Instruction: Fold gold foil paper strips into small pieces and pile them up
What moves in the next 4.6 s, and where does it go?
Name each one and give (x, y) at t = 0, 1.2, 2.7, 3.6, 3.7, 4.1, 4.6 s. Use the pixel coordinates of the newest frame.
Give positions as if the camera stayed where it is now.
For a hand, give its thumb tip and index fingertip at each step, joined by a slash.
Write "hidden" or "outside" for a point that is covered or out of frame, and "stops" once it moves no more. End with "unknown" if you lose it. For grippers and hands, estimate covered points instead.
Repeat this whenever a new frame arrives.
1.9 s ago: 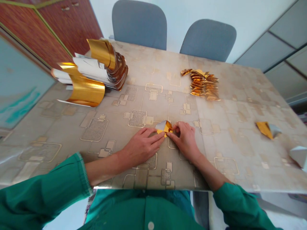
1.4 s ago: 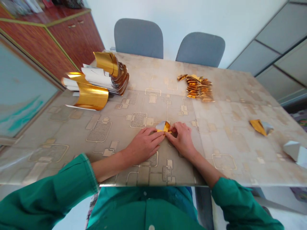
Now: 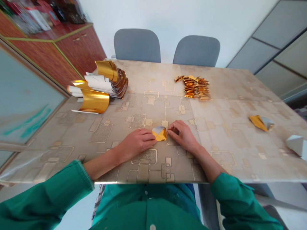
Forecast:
small folded gold foil paper: (160, 134) (160, 128) stops
left hand: (154, 143)/(157, 143) (154, 131)/(154, 132) (155, 129)/(159, 128) (153, 131)/(161, 128) (153, 132)/(161, 129) (154, 130)/(160, 129) (155, 133)/(157, 133)
right hand: (169, 131)/(169, 133) (166, 133)/(163, 132) (166, 124)/(167, 127) (167, 131)/(163, 127) (168, 133)/(163, 128) (165, 132)/(163, 129) (164, 126)/(164, 129)

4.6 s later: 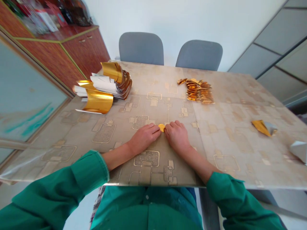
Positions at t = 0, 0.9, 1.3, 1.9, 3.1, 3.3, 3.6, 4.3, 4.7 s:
small folded gold foil paper: (162, 128) (162, 127) (162, 127) (162, 127) (166, 121) (161, 125) (158, 124) (160, 129) (161, 130)
left hand: (158, 134)/(160, 135) (154, 136)/(160, 132) (157, 133)/(160, 130) (158, 128)/(158, 130) (159, 126)/(159, 128) (163, 129)/(158, 129) (160, 125)/(156, 126) (158, 132)/(163, 125) (160, 133)/(163, 126)
right hand: (166, 128)/(167, 131) (165, 129)/(167, 130) (165, 129)/(165, 129) (163, 132)/(163, 129) (170, 124)/(165, 123) (165, 128)/(161, 125) (159, 133)/(157, 128) (164, 131)/(162, 127) (163, 131)/(163, 130)

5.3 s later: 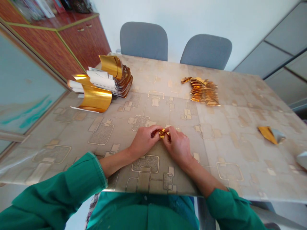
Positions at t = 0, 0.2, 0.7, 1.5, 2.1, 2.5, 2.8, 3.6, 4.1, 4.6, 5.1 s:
left hand: (159, 133)/(164, 131) (159, 134)/(164, 129) (159, 135)/(166, 131) (157, 133)/(165, 130) (157, 132)/(165, 131) (158, 136)/(163, 123) (158, 134)/(165, 129) (160, 134)/(164, 127) (159, 132)/(163, 126) (158, 133)/(159, 127) (158, 132)/(158, 128)

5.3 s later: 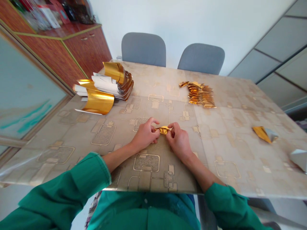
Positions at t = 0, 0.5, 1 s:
small folded gold foil paper: (164, 130) (164, 129) (188, 115)
right hand: (170, 132)/(167, 129) (171, 131)/(169, 130) (195, 116)/(195, 117)

